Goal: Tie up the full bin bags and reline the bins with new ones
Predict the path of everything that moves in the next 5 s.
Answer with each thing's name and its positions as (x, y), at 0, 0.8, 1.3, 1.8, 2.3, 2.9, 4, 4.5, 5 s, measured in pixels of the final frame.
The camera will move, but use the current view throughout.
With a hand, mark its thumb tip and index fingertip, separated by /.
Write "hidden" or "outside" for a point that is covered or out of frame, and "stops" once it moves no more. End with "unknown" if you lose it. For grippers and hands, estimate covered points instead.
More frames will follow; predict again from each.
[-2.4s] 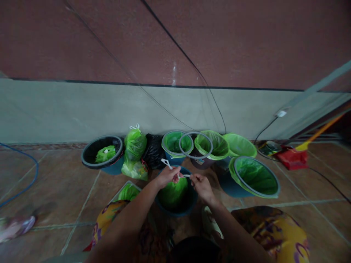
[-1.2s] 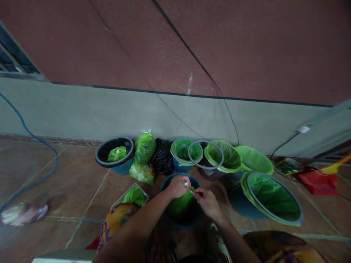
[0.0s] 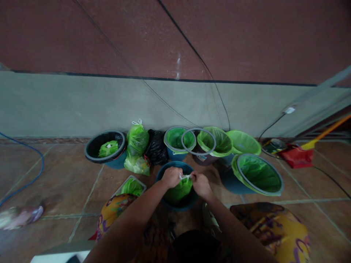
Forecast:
full green drawstring bin bag: (179, 189) (177, 189) (179, 187) (156, 150) (148, 134) (151, 140) (147, 141) stops
empty green bin liner: hidden hidden hidden hidden hidden hidden hidden (117, 189) (55, 190)
bundle of spare green bags: (132, 188) (132, 188) (132, 188) (132, 188) (132, 188) (132, 188) (128, 190) (122, 191) (118, 191)
left hand: (181, 176)/(181, 179) (177, 193)/(178, 191) (189, 172)/(186, 176) (153, 136)/(155, 136) (144, 144)/(142, 138) (147, 146)/(139, 140) (124, 193)/(125, 193) unknown
right hand: (192, 177)/(190, 179) (187, 193)/(184, 189) (182, 185)/(183, 180) (158, 136)/(157, 135) (158, 136)/(157, 128) (147, 144)/(150, 136) (136, 187)/(134, 186) (126, 198)/(123, 181) unknown

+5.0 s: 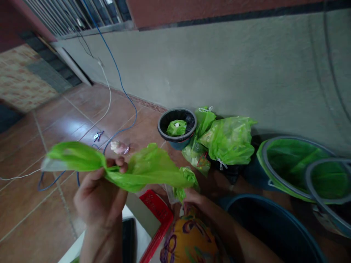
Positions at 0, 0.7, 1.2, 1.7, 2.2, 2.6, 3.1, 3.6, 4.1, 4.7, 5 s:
empty green bin liner: (137, 168) (221, 182) hidden hidden outside outside outside hidden hidden hidden hidden
left hand: (111, 166)/(115, 165) (164, 161)/(172, 157) unknown

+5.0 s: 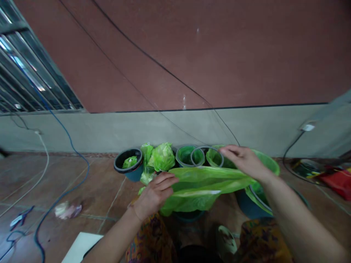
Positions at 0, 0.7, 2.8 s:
empty green bin liner: (200, 187) (191, 200) (195, 204)
left hand: (169, 190)/(172, 199) (177, 182)/(179, 180) (175, 213)/(183, 195)
right hand: (220, 152)/(218, 154) (187, 177)/(183, 179) (206, 208)/(197, 204)

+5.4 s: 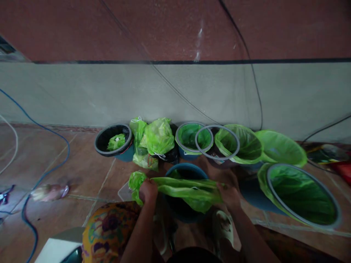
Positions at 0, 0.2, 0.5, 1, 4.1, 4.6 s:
empty green bin liner: (189, 193) (190, 195) (194, 198) (188, 191) stops
left hand: (151, 181)/(152, 184) (155, 183)/(153, 179) (184, 183)/(183, 177) (184, 208)/(185, 208) (162, 189)/(162, 189) unknown
right hand: (218, 182)/(220, 187) (220, 184)/(224, 181) (193, 191)/(189, 183) (199, 170)/(197, 169) (211, 204)/(214, 208) (207, 211)/(210, 215)

